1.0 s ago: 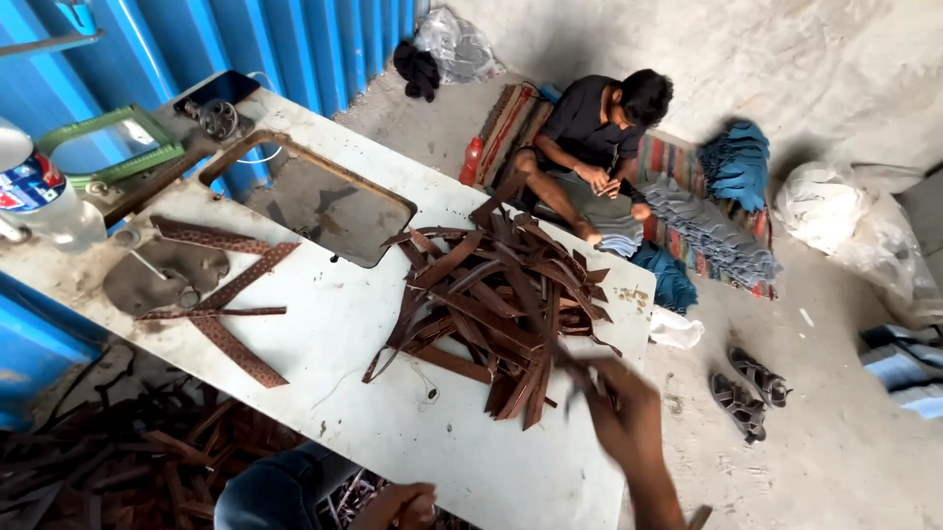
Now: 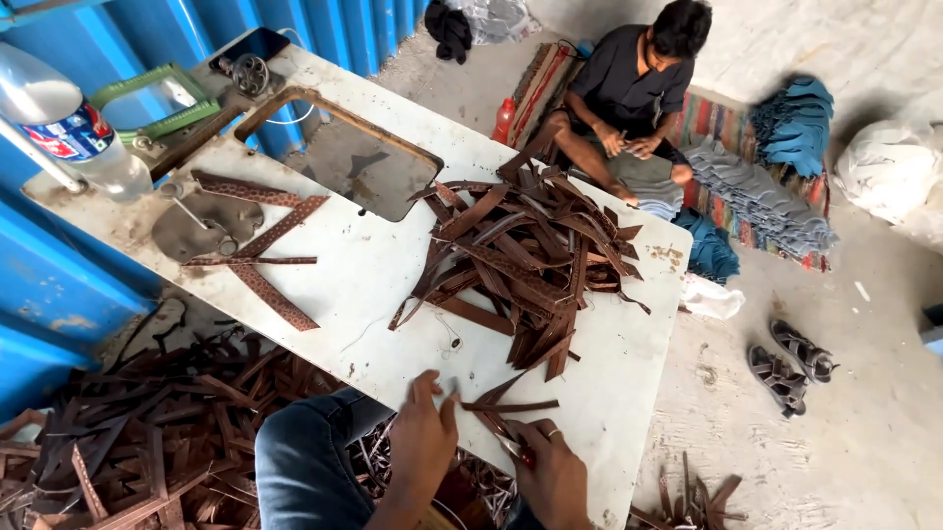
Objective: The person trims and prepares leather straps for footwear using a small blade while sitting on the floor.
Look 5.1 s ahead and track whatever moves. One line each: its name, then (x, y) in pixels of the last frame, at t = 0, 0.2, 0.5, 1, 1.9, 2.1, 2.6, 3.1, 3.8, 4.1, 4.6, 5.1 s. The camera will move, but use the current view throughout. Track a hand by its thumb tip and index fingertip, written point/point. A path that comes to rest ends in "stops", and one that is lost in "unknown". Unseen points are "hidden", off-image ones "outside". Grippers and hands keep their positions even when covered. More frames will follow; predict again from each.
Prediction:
small metal snips: (514, 446) (522, 444) (543, 426) (513, 450) (518, 436) (517, 437) (511, 431) stops
left hand: (449, 397)/(434, 375) (473, 419)/(492, 400) (499, 430)/(494, 409) (485, 422)/(491, 414) (496, 415)/(491, 419) (495, 414)/(492, 419) (497, 432)/(494, 421) (503, 414)/(495, 425) (487, 406)/(485, 412) (490, 407)/(484, 428) (484, 408)/(483, 414) (483, 405)/(485, 418)
right hand: (517, 454)/(514, 416) (523, 450)/(519, 422) (548, 431)/(543, 402) (516, 450)/(518, 431) (518, 443)/(534, 433) (517, 446)/(530, 441) (506, 441)/(526, 449) (519, 451)/(525, 444) (514, 432)/(532, 438) stops

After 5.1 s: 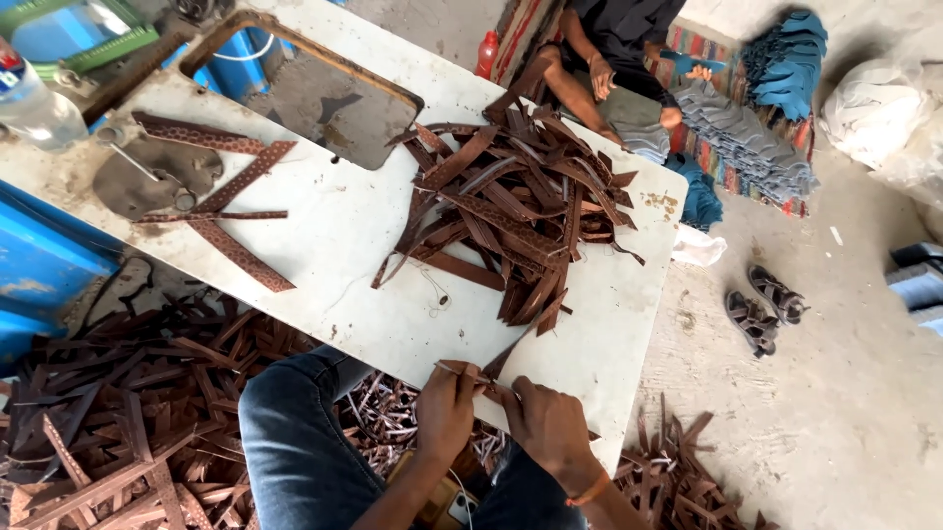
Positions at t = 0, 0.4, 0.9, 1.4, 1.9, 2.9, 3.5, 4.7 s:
small metal snips: (504, 389) (501, 392) (500, 390) (491, 387) (487, 386) hidden (572, 397) (516, 472)
brown V-shaped leather strap: (492, 378) (493, 379) (485, 377) (486, 375) (487, 377) (69, 405) hidden hidden
brown V-shaped leather strap: hidden hidden hidden hidden hidden (555, 284) (545, 375) (508, 371)
left hand: (473, 368)/(475, 381) (481, 374)/(478, 391) (467, 376)/(463, 382) (451, 367)/(464, 376) (458, 368)/(467, 381) (409, 413)/(413, 408) (458, 404)/(467, 404) (503, 383)/(520, 338)
right hand: (505, 394)/(522, 404) (500, 397)/(518, 403) (500, 397)/(517, 403) (496, 389)/(511, 400) (487, 391)/(504, 402) (540, 277)/(543, 274) (550, 404)/(548, 382) (493, 471)/(487, 463)

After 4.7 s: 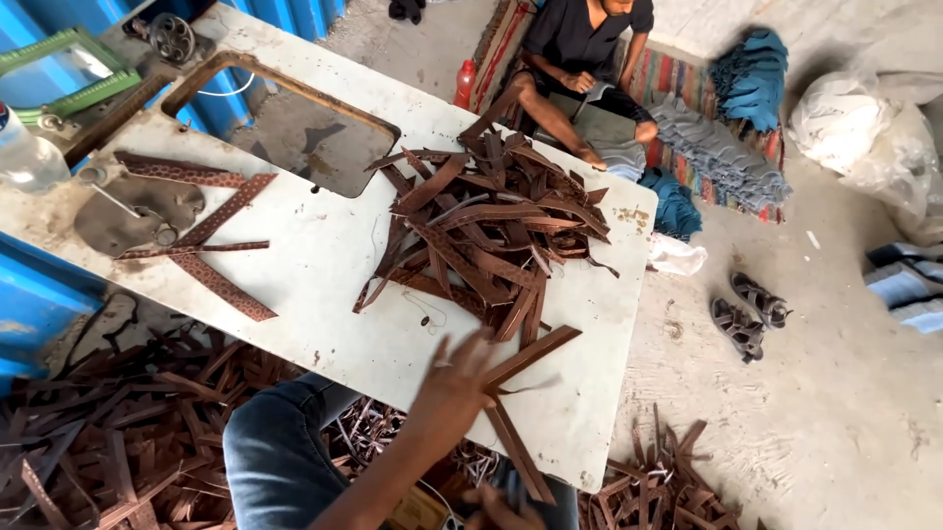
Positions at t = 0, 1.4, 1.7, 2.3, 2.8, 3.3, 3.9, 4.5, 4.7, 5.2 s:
small metal snips: (511, 489) (522, 432) (513, 417) (504, 421) (511, 414) stops
left hand: (489, 399)/(504, 353) (489, 405)/(483, 403) (484, 402)/(481, 398) (481, 406)/(474, 403) (477, 416)/(478, 401) (480, 429)/(481, 402) (483, 398)/(475, 400) (480, 400)/(474, 398) (482, 406)/(477, 402) (474, 399)/(474, 398)
right hand: (488, 489)/(482, 481) (508, 426)/(519, 429) (507, 422)/(524, 421) (501, 426)/(521, 424) (507, 423)/(523, 422) (508, 423)/(522, 425) (507, 417)/(523, 421) stops

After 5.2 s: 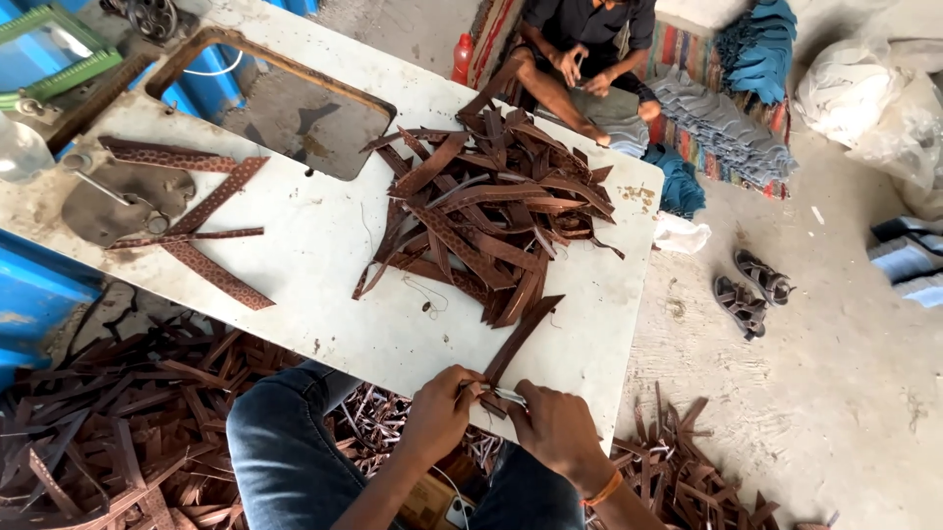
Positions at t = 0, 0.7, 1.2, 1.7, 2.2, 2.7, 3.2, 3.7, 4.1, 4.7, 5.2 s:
small metal snips: (508, 396) (504, 391) (501, 388) (494, 388) (495, 386) (493, 387) (497, 386) (494, 388) (490, 386) (489, 387) (509, 403)
thin leather offcut: hidden hidden hidden hidden hidden hidden hidden (477, 402) (475, 401) (475, 401) (352, 406)
left hand: (476, 385)/(476, 384) (475, 401)/(471, 382) (467, 389)/(465, 383) (465, 392)/(462, 387) (460, 392)/(459, 388) (463, 397)/(463, 390) (486, 386)/(475, 378) (469, 386)/(459, 386) (464, 386)/(458, 388) (463, 386)/(459, 385) (372, 401)/(380, 397)
right hand: (508, 399)/(523, 408) (500, 396)/(519, 405) (502, 391)/(515, 404) (491, 394)/(509, 398) (494, 392)/(509, 398) (493, 393)/(508, 391) (498, 391)/(511, 395) (494, 395)/(509, 395) (487, 391)/(499, 394) (487, 397)/(502, 394) (502, 408)/(518, 389)

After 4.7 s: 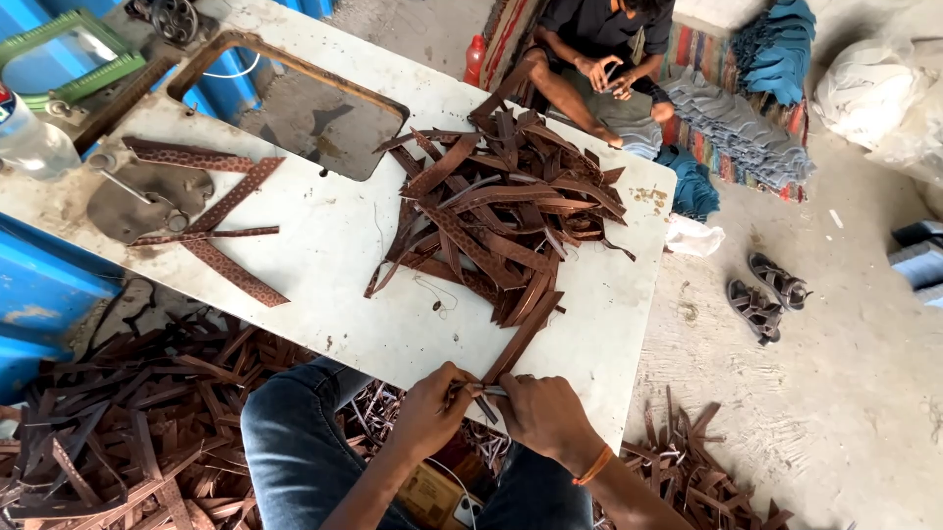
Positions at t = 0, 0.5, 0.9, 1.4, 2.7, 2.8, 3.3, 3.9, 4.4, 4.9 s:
small metal snips: (494, 390) (514, 406) hidden hidden (542, 425) (543, 420) (548, 375) (538, 410) (532, 413) (516, 398)
brown V-shaped leather strap: (497, 371) (500, 378) (407, 401) hidden hidden hidden hidden hidden hidden hidden
brown V-shaped leather strap: hidden hidden hidden (546, 340) (505, 376) stops
thin leather offcut: (480, 403) (358, 406) hidden hidden hidden hidden hidden hidden hidden hidden
left hand: (468, 388)/(464, 387) (378, 402)/(386, 398) (406, 426)/(397, 411) unknown
right hand: (492, 400)/(507, 397) (507, 411)/(523, 392) (391, 397)/(392, 374) (559, 360)/(565, 344) (536, 424)/(548, 412) (534, 420)/(547, 400) (522, 388)/(518, 383) (532, 403)/(538, 397) (521, 411)/(535, 415) (514, 406)/(536, 415)

